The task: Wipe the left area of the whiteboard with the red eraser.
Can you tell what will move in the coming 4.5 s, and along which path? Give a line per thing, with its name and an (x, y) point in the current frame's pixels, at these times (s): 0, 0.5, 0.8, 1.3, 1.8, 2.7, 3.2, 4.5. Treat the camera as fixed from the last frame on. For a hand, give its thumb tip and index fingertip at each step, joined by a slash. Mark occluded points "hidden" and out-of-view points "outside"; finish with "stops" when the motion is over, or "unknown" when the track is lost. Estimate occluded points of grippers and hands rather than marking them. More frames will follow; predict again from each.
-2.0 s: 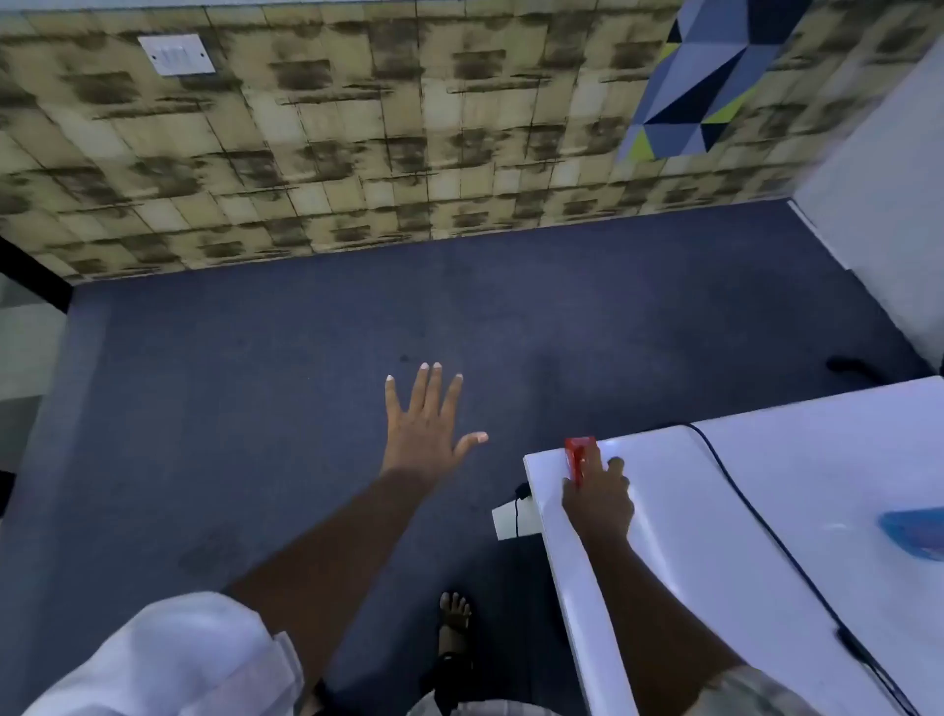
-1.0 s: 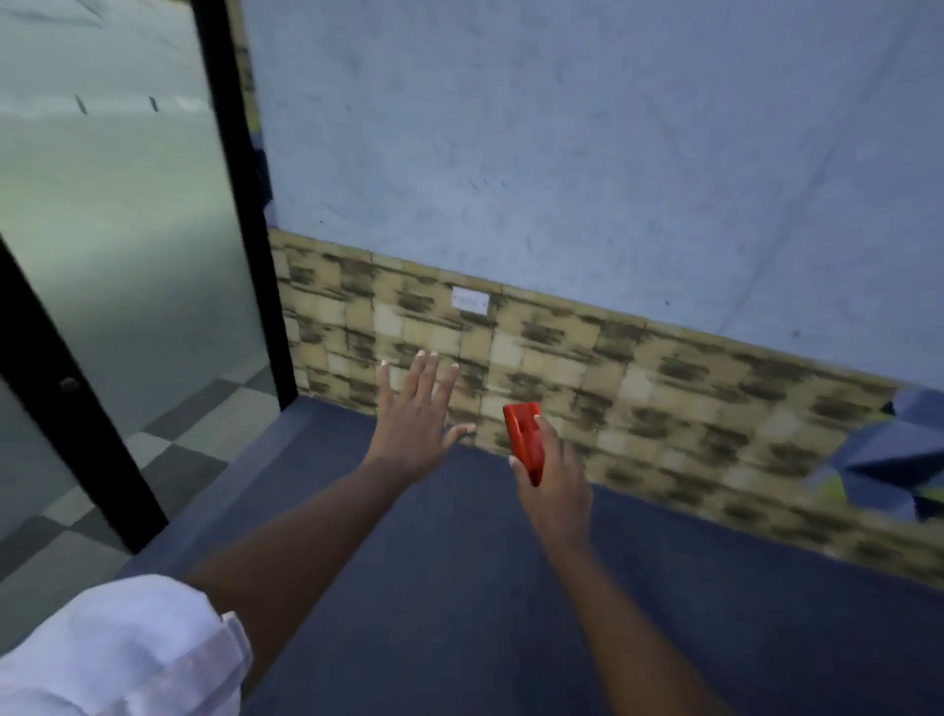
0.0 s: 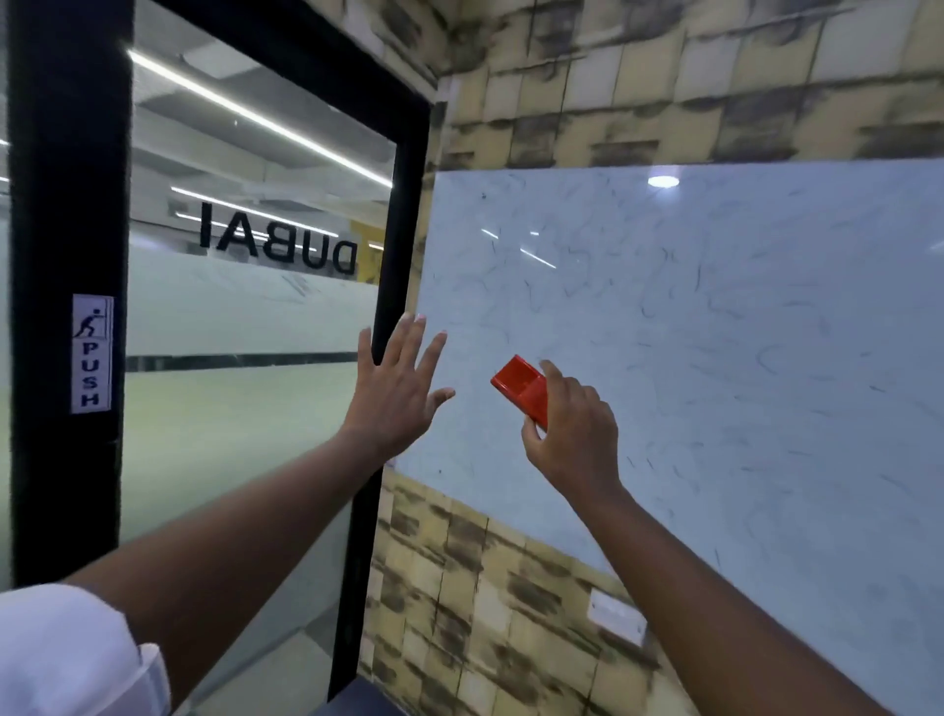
red whiteboard eraser: (525, 390) (520, 270) (479, 254) (441, 234) (446, 231) (449, 210) (440, 215) (461, 218)
left hand: (450, 386)/(433, 330) (450, 256)/(438, 211) (420, 248)/(412, 208) (386, 250)/(378, 220) (399, 254)/(394, 232) (418, 237)/(425, 218) (428, 234)/(428, 216) (425, 250)/(426, 235)
right hand: (536, 425)/(553, 370) (519, 292)/(538, 259) (485, 273)/(496, 237) (445, 251)/(450, 224) (451, 243)/(452, 226) (455, 225)/(453, 209) (449, 229)/(445, 213) (455, 234)/(458, 217)

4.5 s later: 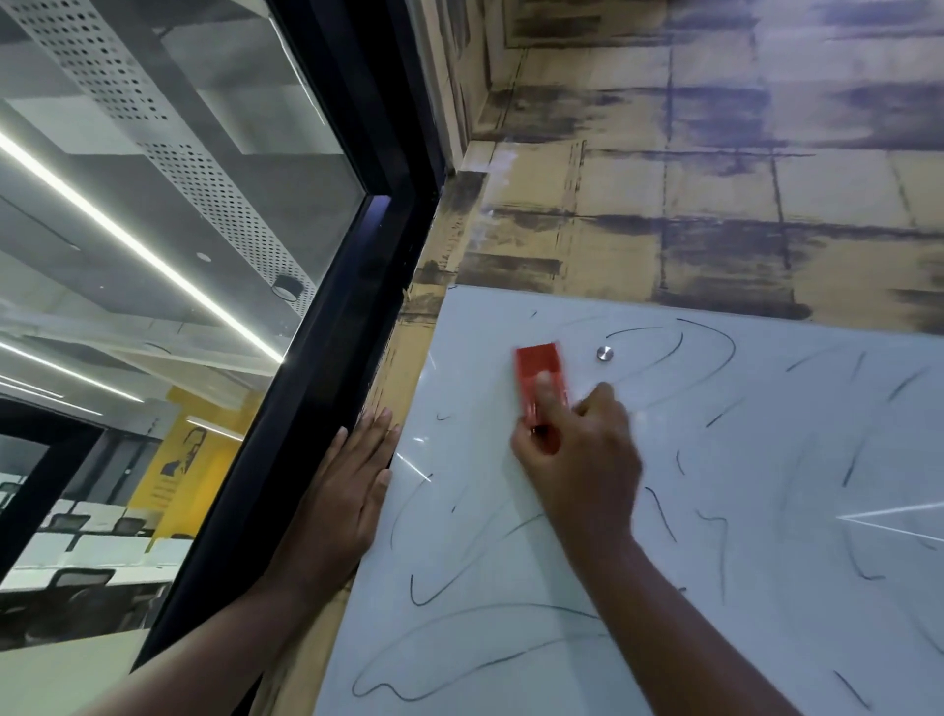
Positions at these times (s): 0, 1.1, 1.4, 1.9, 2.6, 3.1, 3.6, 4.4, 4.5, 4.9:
red whiteboard eraser: (541, 391) (524, 434) (592, 434) (445, 517) (425, 554) (555, 546) (402, 659) (379, 709) outside outside
left hand: (382, 468)/(393, 421) (379, 481)/(389, 433) (370, 504)/(383, 451) (364, 528)/(375, 474) (357, 556)/(368, 497) (341, 592)/(357, 532) (338, 619)/(350, 555) (324, 663)/(336, 597) (320, 680)/(330, 611) outside/(317, 648)
right hand: (510, 435)/(530, 387) (534, 468)/(528, 419) (570, 474)/(584, 420) (451, 562)/(454, 501) (423, 608)/(427, 541) (548, 588)/(565, 525) outside/(422, 623) outside/(414, 687) outside outside/(545, 699)

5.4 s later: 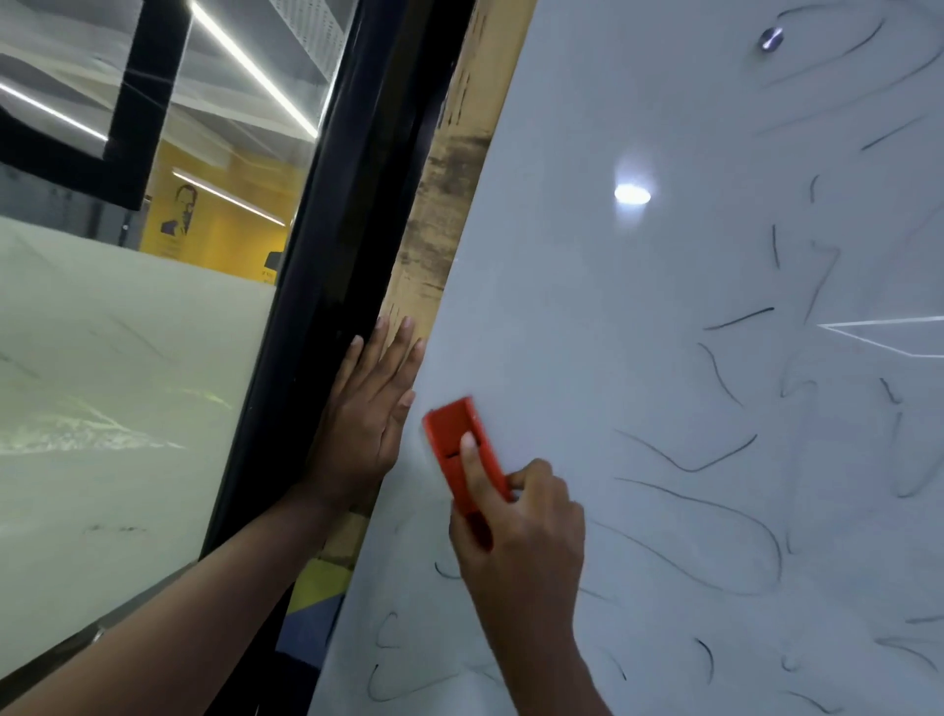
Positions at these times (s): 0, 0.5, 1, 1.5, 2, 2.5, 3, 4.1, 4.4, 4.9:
red whiteboard eraser: (466, 464) (602, 491) (426, 549) (613, 480) (425, 546) (561, 637) (430, 573) outside (529, 692) outside
left hand: (404, 389)/(413, 338) (388, 445)/(398, 397) (377, 474)/(383, 419) (322, 546)/(372, 467) (343, 544)/(373, 472) (335, 561)/(363, 493) (355, 579)/(357, 511) (330, 610)/(342, 547) (321, 640)/(337, 573) (314, 670)/(326, 604)
right hand: (457, 511)/(483, 438) (551, 521)/(621, 470) (412, 591)/(442, 521) (568, 499)/(647, 464) (416, 593)/(438, 523) (508, 667)/(577, 613) (391, 641)/(435, 558) outside/(383, 711) outside/(545, 673) outside/(424, 695)

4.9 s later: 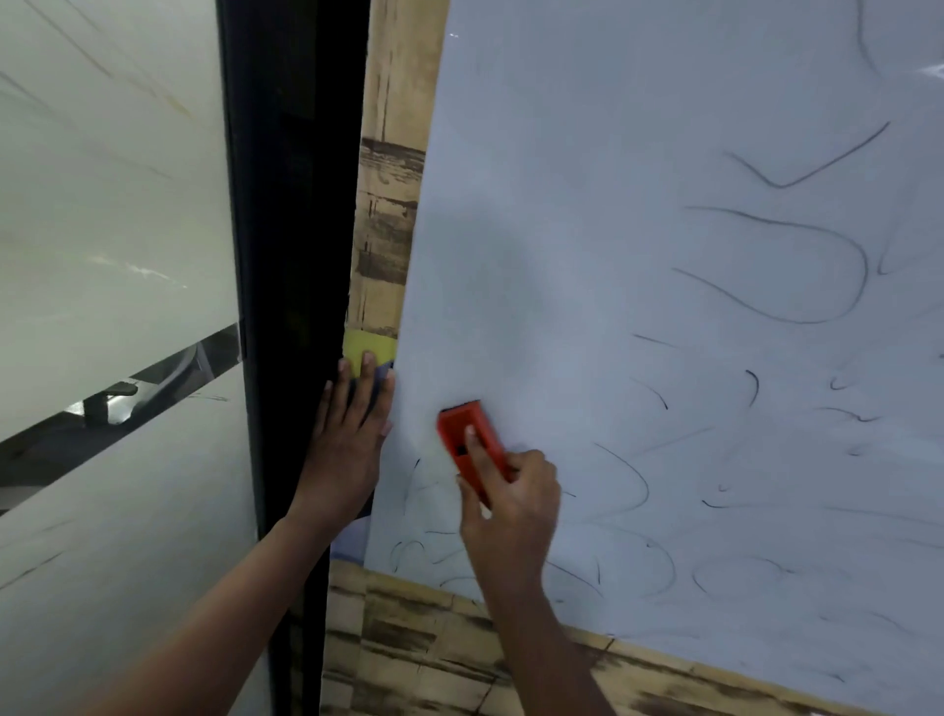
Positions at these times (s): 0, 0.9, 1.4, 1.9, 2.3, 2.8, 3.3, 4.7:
red whiteboard eraser: (475, 450) (519, 512) (405, 543) (447, 508) (406, 564) (441, 524) (436, 581) (522, 613)
left hand: (379, 420)/(377, 367) (374, 427)/(378, 374) (375, 428)/(377, 375) (377, 430)/(378, 378) (376, 427)/(377, 377) (378, 429)/(379, 378) (377, 428)/(377, 377) (481, 545)/(468, 436)
right hand: (464, 478)/(479, 429) (499, 542)/(528, 495) (414, 570)/(397, 544) (448, 542)/(452, 495) (429, 588)/(395, 553) (452, 554)/(451, 506) (467, 606)/(433, 562) (509, 602)/(519, 621)

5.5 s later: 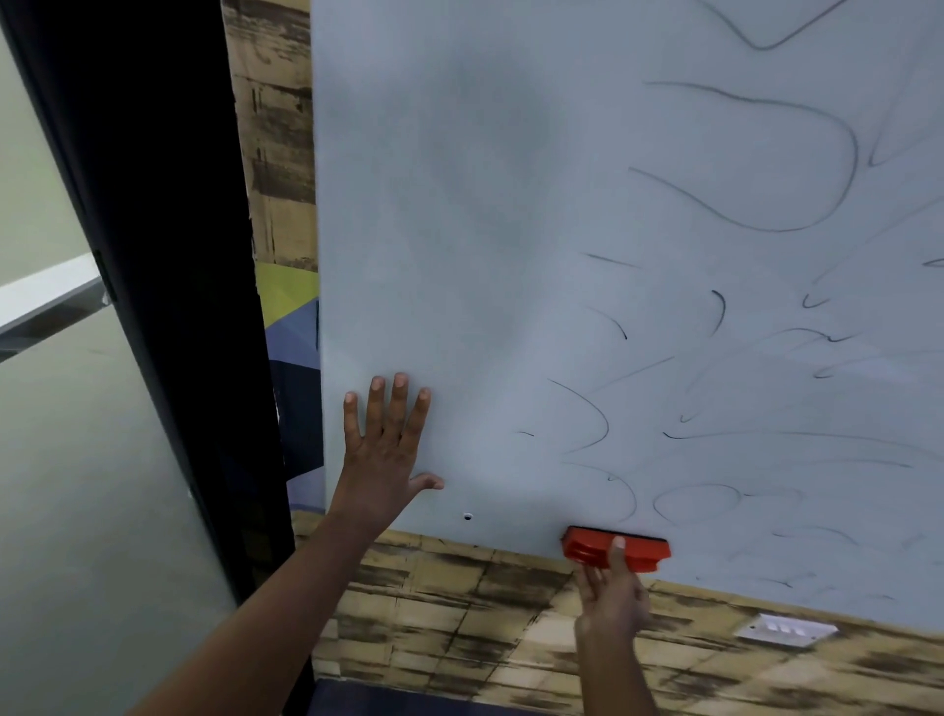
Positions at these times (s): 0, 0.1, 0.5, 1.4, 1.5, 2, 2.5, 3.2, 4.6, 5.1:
red whiteboard eraser: (615, 549) (628, 535) (527, 476) (483, 494) (489, 488) (640, 518) (507, 438) (690, 363) (645, 296) (684, 254)
left hand: (438, 489)/(415, 378) (439, 488)/(414, 378) (437, 488)/(413, 379) (437, 492)/(414, 379) (438, 493)/(414, 379) (437, 494)/(415, 379) (440, 495)/(416, 379) (439, 497)/(416, 381) (453, 216)/(446, 135) (451, 220)/(441, 142)
right hand: (617, 543)/(623, 562) (624, 532)/(639, 551) (507, 482)/(545, 487) (483, 527)/(507, 473) (486, 520)/(509, 465) (634, 510)/(684, 528) (491, 471)/(532, 415) (633, 375)/(725, 349) (639, 313)/(724, 264) (662, 248)/(719, 233)

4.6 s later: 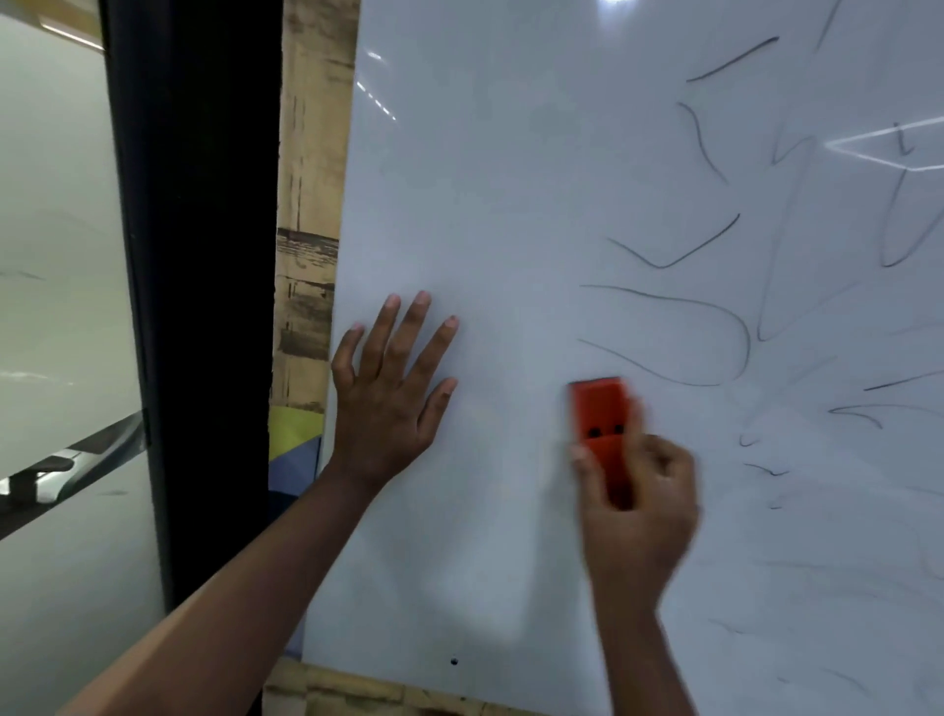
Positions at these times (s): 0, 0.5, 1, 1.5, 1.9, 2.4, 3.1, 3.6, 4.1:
red whiteboard eraser: (606, 438) (632, 406) (627, 369) (547, 378) (613, 299) (627, 294) (860, 65) (662, 235) outside
left hand: (442, 371)/(438, 314) (441, 373)/(434, 318) (440, 381)/(434, 322) (437, 372)/(432, 317) (468, 252)/(460, 168) (494, 198)/(492, 88) (561, 86)/outside stops
right hand: (602, 453)/(667, 414) (612, 403)/(660, 388) (622, 377)/(698, 332) (540, 402)/(572, 343) (616, 327)/(643, 268) (635, 328)/(642, 271) (857, 87)/(889, 23) (672, 262)/(656, 224) outside

